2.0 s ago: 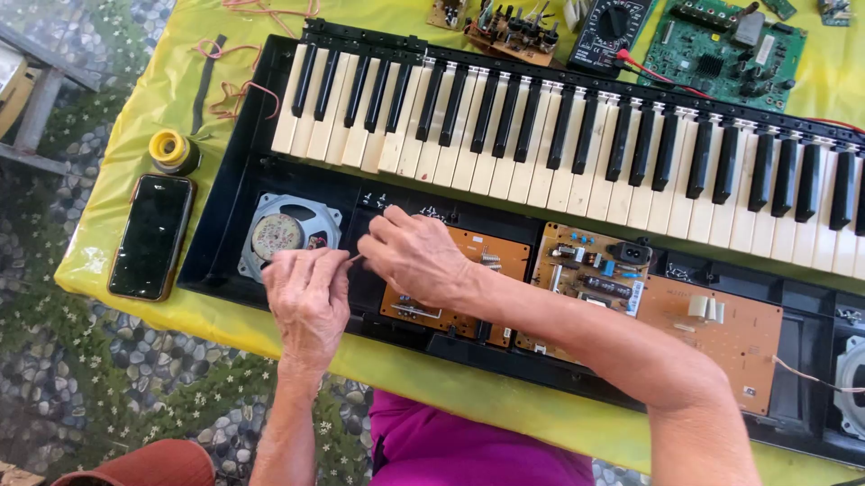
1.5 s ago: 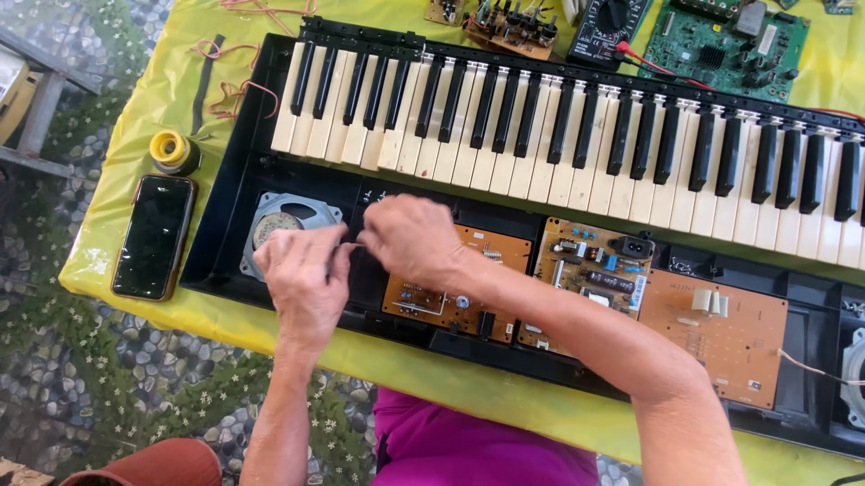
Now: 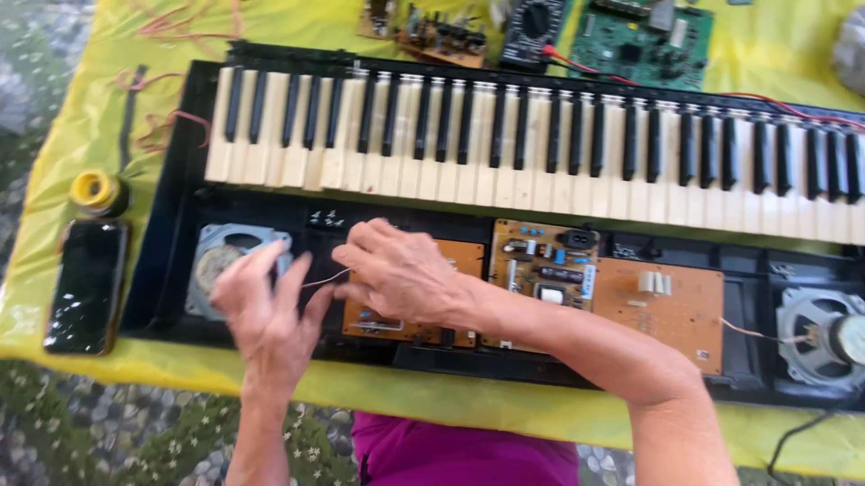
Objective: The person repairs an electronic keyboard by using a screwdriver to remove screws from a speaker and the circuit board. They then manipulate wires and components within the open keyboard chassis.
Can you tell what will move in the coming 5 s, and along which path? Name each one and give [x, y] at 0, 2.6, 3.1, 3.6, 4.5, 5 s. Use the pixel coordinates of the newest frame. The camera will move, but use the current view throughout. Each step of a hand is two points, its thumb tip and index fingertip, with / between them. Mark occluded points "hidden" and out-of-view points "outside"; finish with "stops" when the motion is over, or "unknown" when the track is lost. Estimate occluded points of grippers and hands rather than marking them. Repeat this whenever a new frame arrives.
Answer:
clear-handled screwdriver with brass cap: hidden hidden hidden [658, 344] [489, 325] [480, 297]
left hand: [331, 279]/[307, 267] [369, 310]/[370, 292] [375, 312]/[383, 298] [471, 370]/[492, 322] [440, 312]/[451, 292] [440, 313]/[414, 263]

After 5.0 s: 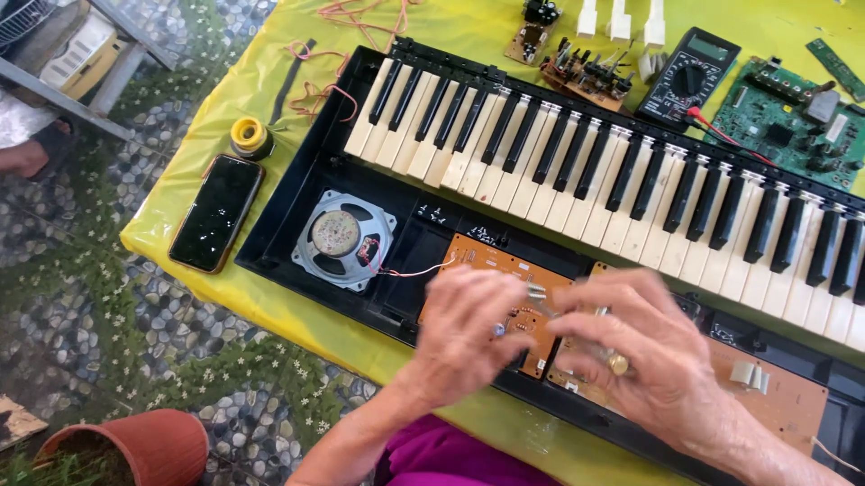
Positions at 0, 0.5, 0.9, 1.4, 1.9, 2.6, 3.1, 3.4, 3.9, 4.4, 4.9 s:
clear-handled screwdriver with brass cap: [589, 344] [570, 296] [600, 307] [600, 300] [591, 285] [561, 242] [546, 247] [539, 246] [525, 234] stops
thin pink and white speaker wire: [416, 273] [420, 272] [410, 272] [398, 271] stops
left hand: [534, 345]/[522, 289] [397, 284]/[385, 259] [470, 258]/[469, 240] [498, 266]/[485, 246] [501, 264]/[487, 241] [466, 229]/[480, 216] [457, 239]/[466, 234] [456, 239]/[464, 234] [456, 248]/[461, 232] [456, 243]/[459, 233] [457, 245]/[466, 230]
right hand: [550, 366]/[551, 326] [547, 312]/[546, 283] [570, 314]/[573, 289] [572, 310]/[577, 286] [558, 290]/[560, 270] [543, 245]/[544, 236] [529, 252]/[530, 243] [523, 250]/[526, 241] [506, 237]/[509, 228] stops

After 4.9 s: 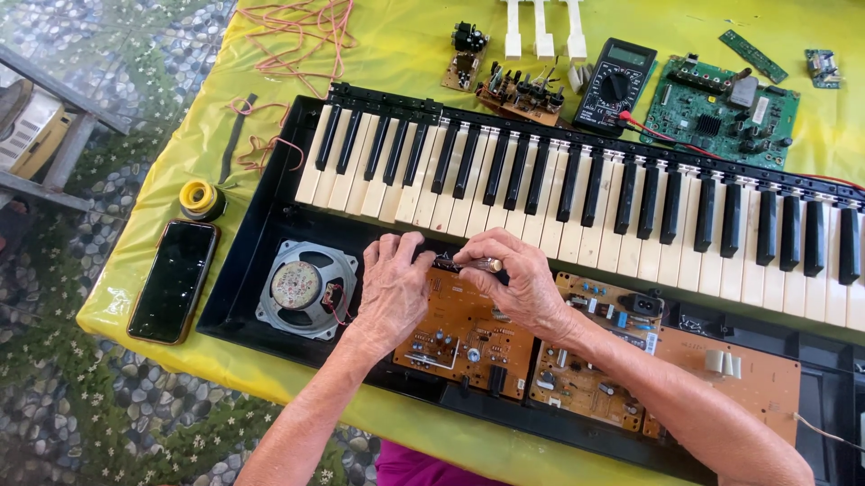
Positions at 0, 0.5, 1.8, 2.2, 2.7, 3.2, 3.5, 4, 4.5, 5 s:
clear-handled screwdriver with brass cap: [474, 263] [491, 266] [489, 255] [495, 266] [486, 254] [494, 252] [489, 263] [490, 255] [483, 257] [479, 264]
right hand: [457, 268]/[461, 258] [477, 272]/[481, 264] [479, 259]/[479, 253] [480, 269]/[483, 264] [471, 258]/[474, 252] [480, 255]/[484, 249] [474, 265]/[474, 262] [475, 260]/[479, 252] [466, 262]/[472, 256] [463, 271]/[466, 265]

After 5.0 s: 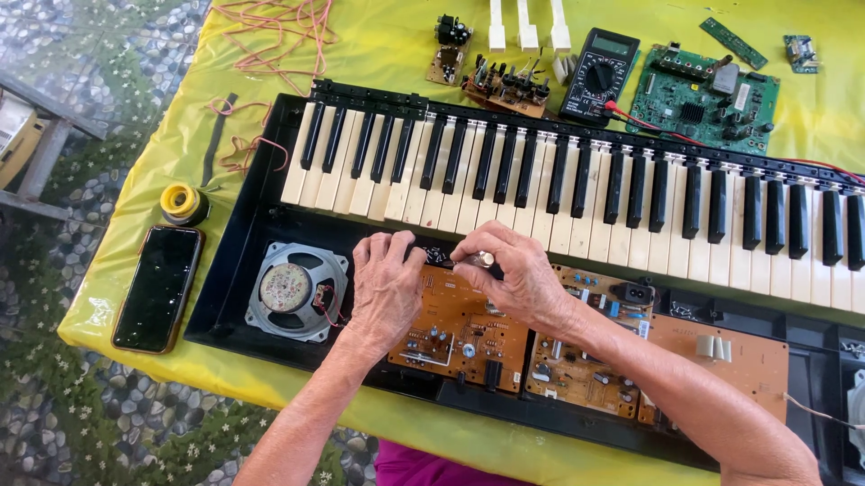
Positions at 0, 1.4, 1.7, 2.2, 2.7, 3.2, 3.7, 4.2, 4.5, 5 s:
clear-handled screwdriver with brass cap: [472, 259] [479, 252] [476, 250] [481, 248] [497, 252] [489, 256] [494, 258] [491, 257] [485, 262] [481, 262]
left hand: [414, 273]/[417, 260] [413, 275]/[420, 259] [415, 276]/[422, 254] [427, 255]/[430, 250] [439, 264]/[440, 258] [440, 263]/[446, 254] [443, 263]/[448, 253] [439, 262]/[438, 257] stops
right hand: [456, 266]/[459, 260] [462, 258]/[467, 254] [460, 255]/[463, 249] [464, 251]/[468, 246] [482, 254]/[487, 249] [474, 258]/[476, 252] [480, 257]/[481, 253] [479, 257]/[483, 252] [470, 267]/[474, 259] [465, 265]/[471, 257]

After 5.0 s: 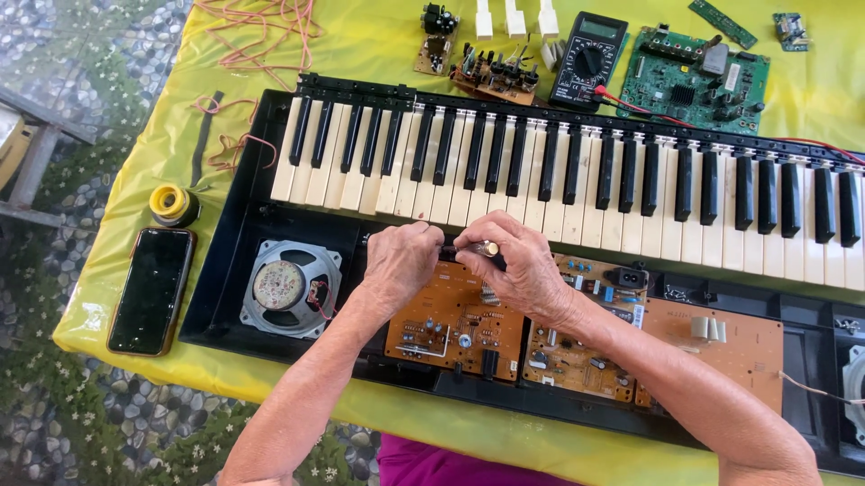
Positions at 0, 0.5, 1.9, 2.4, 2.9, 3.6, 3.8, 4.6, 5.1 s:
clear-handled screwdriver with brass cap: [473, 248] [476, 245] [496, 238] [500, 243] [499, 238] [505, 231] [523, 225] [425, 242] [433, 243]
left hand: [434, 246]/[431, 248] [433, 244]/[430, 243] [440, 245]/[436, 244] [440, 246]/[436, 245] [436, 236]/[435, 238] [426, 226]/[431, 226] [352, 227]/[364, 225] [245, 238]/[258, 221] [266, 240]/[273, 236]
right hand: [457, 253]/[462, 244] [463, 248]/[466, 242] [490, 235]/[491, 229] [495, 239]/[493, 233] [494, 236]/[494, 226] [504, 225]/[502, 219] [521, 202]/[507, 217] [402, 246]/[403, 248] [410, 247]/[411, 250]

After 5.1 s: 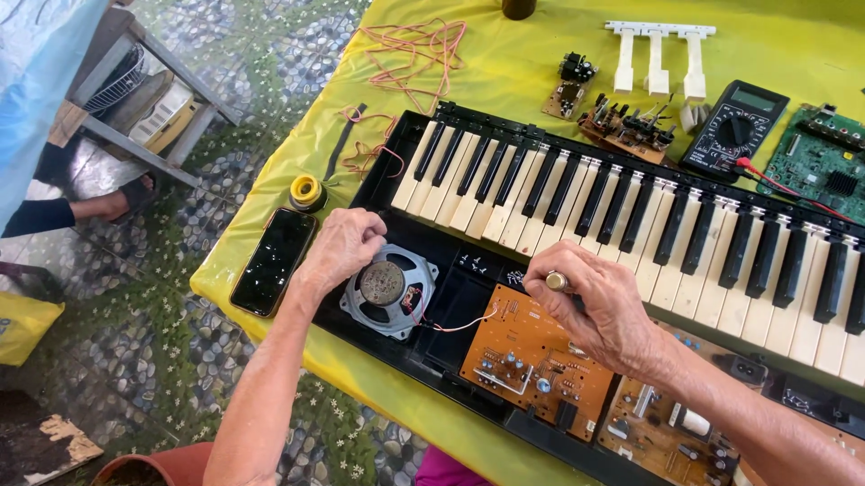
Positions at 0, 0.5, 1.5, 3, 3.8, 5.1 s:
clear-handled screwdriver with brass cap: [553, 282] [530, 272] [516, 275] [421, 226] [391, 230] [397, 239]
left hand: [378, 240]/[385, 238] [379, 238]/[378, 241] [398, 227]/[408, 213] [397, 240]/[400, 233] [338, 245]/[338, 236] [357, 285]/[363, 285]
right hand: [530, 280]/[529, 284] [511, 272]/[510, 276] [502, 277]/[499, 268] [402, 242]/[403, 238] [347, 229]/[345, 227] [374, 238]/[375, 242]

